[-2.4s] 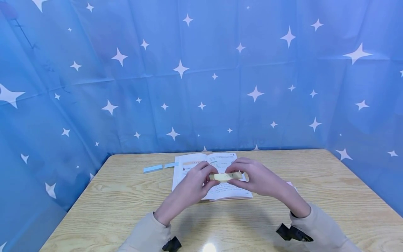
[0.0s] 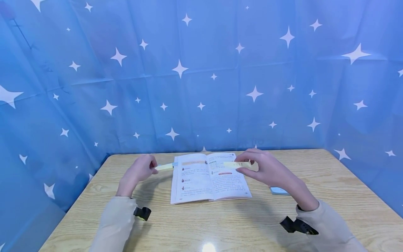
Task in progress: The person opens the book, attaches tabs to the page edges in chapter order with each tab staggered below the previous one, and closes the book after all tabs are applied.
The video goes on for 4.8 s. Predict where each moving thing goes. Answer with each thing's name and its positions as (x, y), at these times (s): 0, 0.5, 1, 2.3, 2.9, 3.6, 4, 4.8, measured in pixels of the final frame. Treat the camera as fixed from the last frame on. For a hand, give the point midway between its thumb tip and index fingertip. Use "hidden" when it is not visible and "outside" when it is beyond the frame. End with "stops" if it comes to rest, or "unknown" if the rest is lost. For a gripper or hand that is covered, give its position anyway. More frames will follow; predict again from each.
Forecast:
yellow sticky tab pad: (162, 167) (154, 173) (152, 176) hidden (151, 176) stops
single yellow sticky tab: (237, 165) (237, 165) (236, 166) (246, 153) (247, 149) (247, 145) (247, 148) (244, 151)
left hand: (161, 171) (154, 176) (151, 179) (170, 164) (190, 168) (210, 169) (218, 170) (229, 173)
right hand: (242, 167) (241, 168) (241, 169) (249, 155) (252, 151) (251, 145) (252, 147) (250, 149)

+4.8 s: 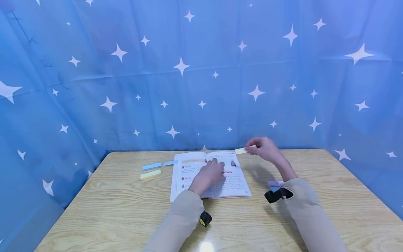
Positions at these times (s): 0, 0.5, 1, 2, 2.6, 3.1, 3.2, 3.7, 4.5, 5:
single yellow sticky tab: (245, 150) (245, 156) (245, 161) (246, 163) (246, 163) (246, 163) (245, 164) hidden hidden (244, 165)
left hand: (230, 172) (232, 175) (237, 176) (241, 174) stops
right hand: (251, 149) (251, 155) (251, 160) (251, 162) (251, 161) (246, 158) (245, 161) (244, 166) (245, 167) (241, 165)

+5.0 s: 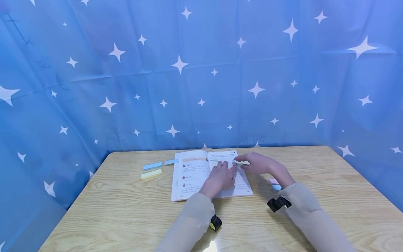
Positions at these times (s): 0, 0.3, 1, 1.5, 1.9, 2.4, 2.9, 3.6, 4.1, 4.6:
left hand: (241, 171) (237, 170) (224, 172) (212, 179) (201, 187) (199, 192) stops
right hand: (242, 164) (243, 164) (240, 167) (243, 179) (245, 186) (245, 188) (244, 188) (241, 187) (238, 184) (239, 180)

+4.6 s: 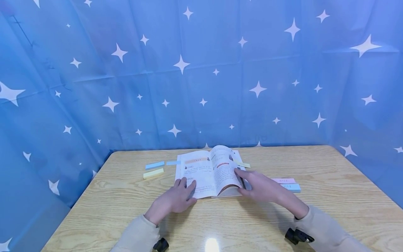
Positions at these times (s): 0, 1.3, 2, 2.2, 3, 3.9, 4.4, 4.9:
single yellow sticky tab: (242, 165) (244, 144) (239, 139) (232, 135) (216, 131) (204, 133) (200, 134) (189, 139)
left hand: (201, 191) (201, 191) (201, 183) (203, 177) (214, 164) (217, 154) (209, 155) (201, 158)
right hand: (240, 179) (243, 170) (241, 163) (239, 163) (228, 160) (215, 166) (216, 172) (215, 175)

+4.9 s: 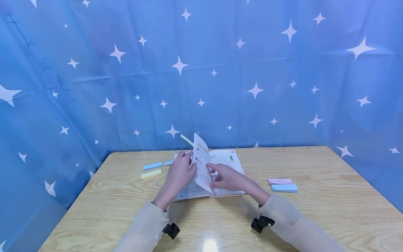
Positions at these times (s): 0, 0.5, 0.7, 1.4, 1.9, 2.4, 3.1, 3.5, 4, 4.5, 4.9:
single yellow sticky tab: (187, 140) (178, 148) (174, 152) (170, 166) (170, 170) stops
left hand: (199, 158) (191, 168) (189, 173) (185, 188) (191, 181) (202, 185) (202, 186) stops
right hand: (213, 175) (211, 181) (210, 183) (210, 185) (210, 185) (210, 186) (209, 167) (206, 159) (206, 160) (207, 165) (208, 173)

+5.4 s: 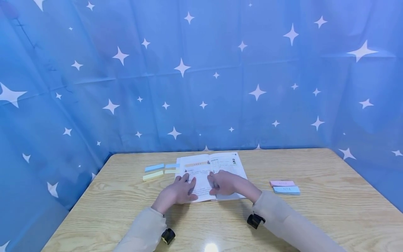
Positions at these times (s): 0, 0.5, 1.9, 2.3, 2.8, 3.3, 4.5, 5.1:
right hand: (215, 191) (218, 199) (225, 199) (240, 186) (256, 184) (272, 184) (282, 184) (283, 183)

